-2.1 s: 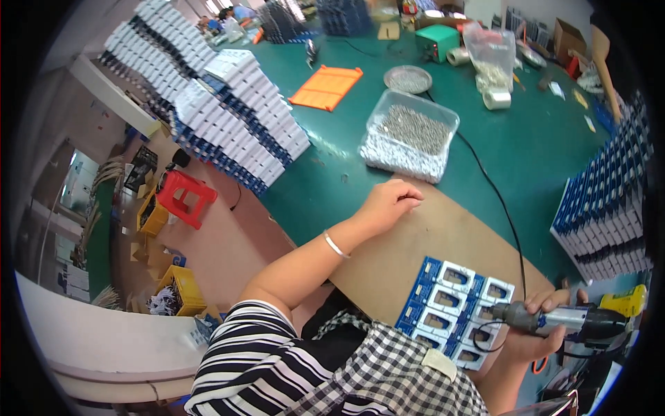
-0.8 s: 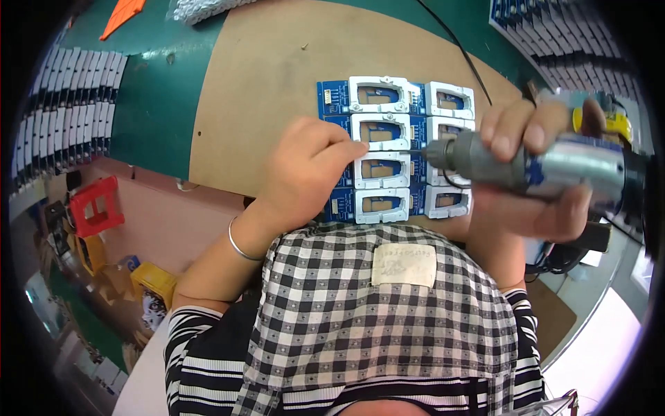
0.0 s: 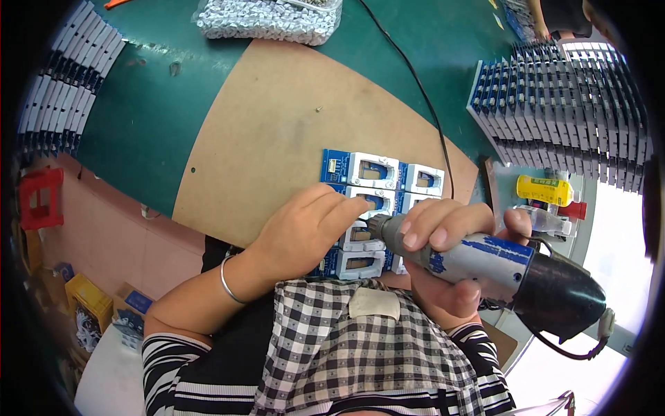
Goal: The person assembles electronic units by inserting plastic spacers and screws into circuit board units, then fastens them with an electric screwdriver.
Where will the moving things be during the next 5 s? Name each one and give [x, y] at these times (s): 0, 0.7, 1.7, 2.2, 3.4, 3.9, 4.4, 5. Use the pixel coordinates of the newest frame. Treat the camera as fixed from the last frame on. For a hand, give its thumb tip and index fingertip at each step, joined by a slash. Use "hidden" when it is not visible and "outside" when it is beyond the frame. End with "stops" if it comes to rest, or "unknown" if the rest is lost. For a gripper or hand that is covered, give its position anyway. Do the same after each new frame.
electric screwdriver: [494, 266] [493, 211] [515, 247] [515, 243] [518, 236] stops
clear plastic tub of screws: [306, 3] [306, 3] outside outside [389, 78] stops
handful of white plastic spacers: hidden hidden hidden hidden hidden outside outside [305, 121]
left hand: [345, 226]/[363, 204] [347, 214]/[359, 197] [249, 3]/[241, 2] outside [282, 7]/outside [280, 15]/[274, 0] outside [294, 157]/[311, 117]
right hand: [450, 304]/[521, 205] [474, 227]/[489, 159] [510, 239]/[525, 220] [506, 237]/[524, 216] [511, 233]/[525, 210] [513, 230]/[525, 209] [506, 225]/[525, 204] [511, 229]/[527, 205]

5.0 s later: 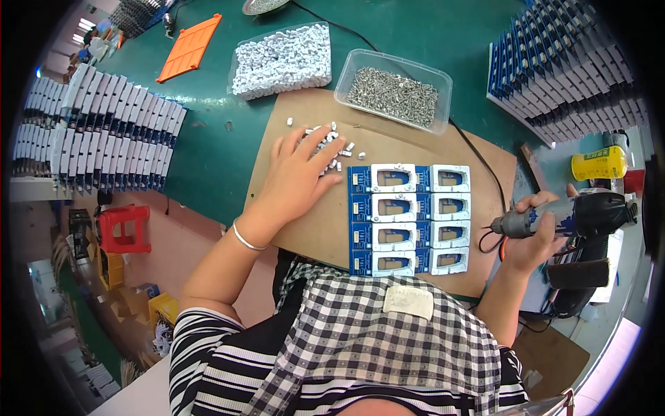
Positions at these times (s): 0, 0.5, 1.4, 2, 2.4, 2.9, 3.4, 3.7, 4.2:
electric screwdriver: [561, 217] [559, 226] [560, 231] [565, 213] [564, 212] [563, 216] [565, 219] [563, 221] [568, 223]
handful of white plastic spacers: [332, 148] [326, 154] [312, 152] stops
small white plastic spacer: hidden hidden hidden [315, 196] [320, 198] [325, 202] [327, 206] [326, 208] [331, 206]
left hand: [336, 179]/[342, 144] [321, 190]/[322, 145] [285, 140]/[281, 138] [308, 219]/[314, 212] [311, 204]/[311, 200] [313, 209]/[315, 205] [322, 218]/[324, 214] [322, 214]/[319, 212] [328, 214]/[327, 213]
right hand: [547, 211]/[567, 181] [549, 222]/[570, 190] [554, 228]/[570, 201] [553, 210]/[569, 180] [556, 208]/[569, 180] [559, 214]/[569, 183] [560, 218]/[572, 186] stops

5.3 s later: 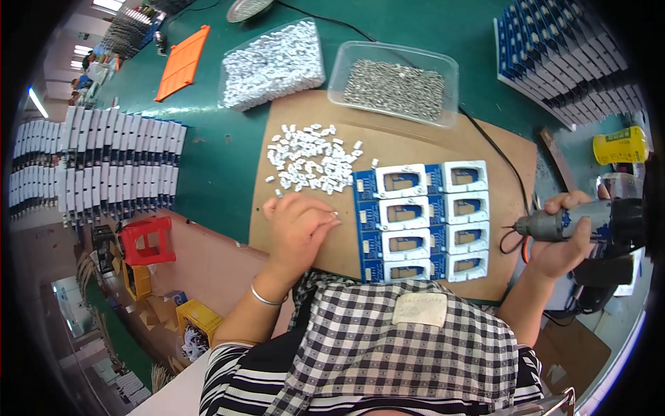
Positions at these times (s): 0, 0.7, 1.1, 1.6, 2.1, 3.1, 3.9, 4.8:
electric screwdriver: [587, 222] [594, 278] [588, 278] [556, 226] [528, 239] [532, 265] [583, 269] [569, 269]
small white plastic spacer: [337, 214] [418, 221] [421, 219] [427, 213] [424, 216] hidden [418, 222] [418, 222]
left hand: [335, 222]/[328, 221] [410, 227]/[413, 223] [414, 220]/[428, 198] [420, 225]/[433, 202] [415, 224]/[429, 198] [423, 228]/[439, 189] [390, 91]/[391, 78] [401, 76]/[401, 69]
right hand: [583, 221]/[595, 182] [593, 289]/[611, 225] [580, 322]/[609, 201] [510, 255]/[531, 137] [432, 261]/[482, 170] [445, 261]/[508, 192] [572, 290]/[598, 199] [564, 284]/[581, 212]

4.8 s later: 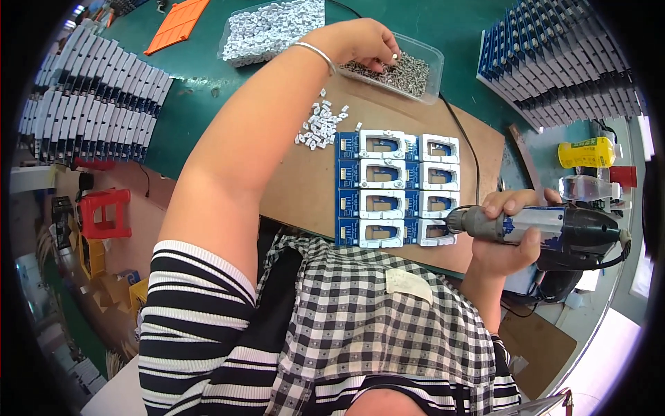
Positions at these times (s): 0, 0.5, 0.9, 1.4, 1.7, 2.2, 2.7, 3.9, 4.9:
handful of metal screws: [382, 64] [332, 85] [332, 123] [331, 168] [325, 156] stops
small white plastic spacer: hidden hidden hidden hidden [278, 158] [296, 165] [298, 167] [297, 168] [296, 172]
left hand: [396, 62]/[396, 57] [339, 87]/[347, 86] [327, 165]/[334, 156] [333, 207]/[333, 150] [278, 179]/[274, 152] [287, 171]/[290, 164] [282, 191]/[291, 179] [289, 177]/[287, 169] [303, 189]/[306, 186]
right hand: [539, 233]/[548, 183] [550, 221]/[551, 174] [554, 225]/[556, 171] [544, 222]/[549, 168] [546, 227]/[552, 173] [544, 229]/[550, 176] [540, 234]/[553, 177] [538, 228]/[545, 177] [542, 233]/[549, 178]

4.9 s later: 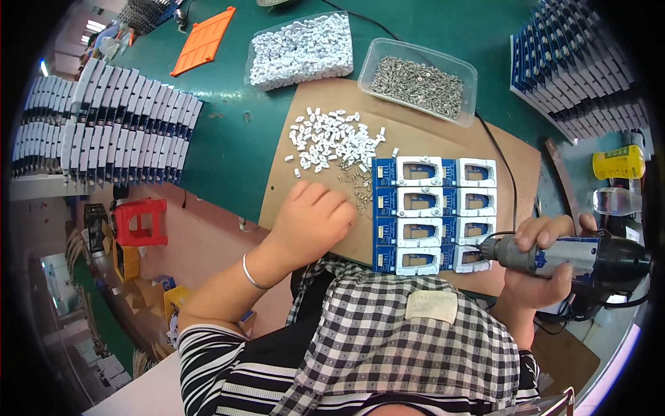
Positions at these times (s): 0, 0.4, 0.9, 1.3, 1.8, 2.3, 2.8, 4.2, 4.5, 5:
electric screwdriver: [572, 259] [570, 254] [567, 250] [565, 247] [566, 247] [576, 259] [575, 265] [548, 260] stops
small white plastic spacer: [329, 201] [329, 202] [330, 203] [330, 203] [361, 206] [396, 210] [431, 213] [432, 225] stops
left hand: [337, 217]/[339, 215] [314, 202]/[317, 196] [323, 208]/[321, 205] [324, 210]/[322, 206] [328, 208]/[329, 202] [360, 220]/[362, 217] [417, 229]/[427, 222] [419, 227]/[427, 219] stops
right hand: [571, 271]/[583, 205] [574, 265]/[582, 202] [570, 257]/[577, 199] [567, 254]/[574, 197] [569, 258]/[575, 199] [577, 273]/[585, 204] [570, 275]/[581, 213] [479, 286]/[531, 193] [470, 279]/[526, 190] [487, 279]/[534, 190]

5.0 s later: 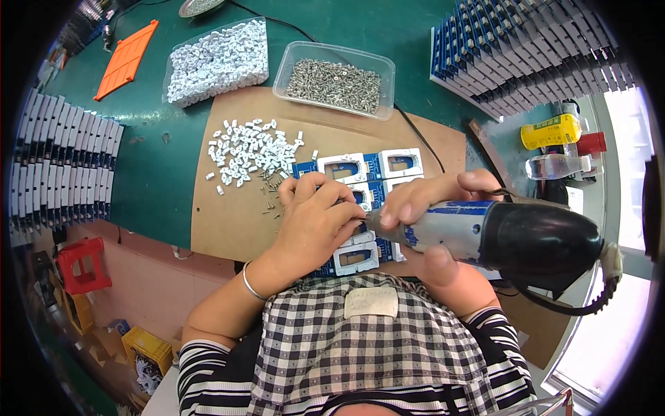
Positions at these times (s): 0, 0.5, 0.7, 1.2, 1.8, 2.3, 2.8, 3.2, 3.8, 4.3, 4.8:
electric screwdriver: [483, 234] [475, 232] [471, 221] [467, 233] [468, 174] [492, 211] stops
small white plastic spacer: [363, 220] [362, 220] [362, 221] hidden hidden [347, 218] stops
small white plastic spacer: [219, 189] [219, 189] [219, 189] [219, 189] [219, 189] [224, 179] [249, 208] [269, 231] [273, 235] [266, 230] [268, 230]
left hand: [350, 224]/[356, 216] [352, 224]/[356, 215] [351, 225]/[356, 215] [350, 224]/[351, 216] [337, 225]/[338, 216] [226, 184]/[219, 178] [266, 240]/[272, 232] [254, 230]/[255, 222] [268, 239]/[268, 234] [262, 214]/[258, 209] [260, 233]/[256, 230]
right hand: [426, 266]/[460, 171] [399, 257]/[443, 167] [381, 247]/[428, 167] [380, 248]/[422, 177] [473, 187]/[466, 123] [502, 222]/[496, 160] [491, 231]/[494, 167] stops

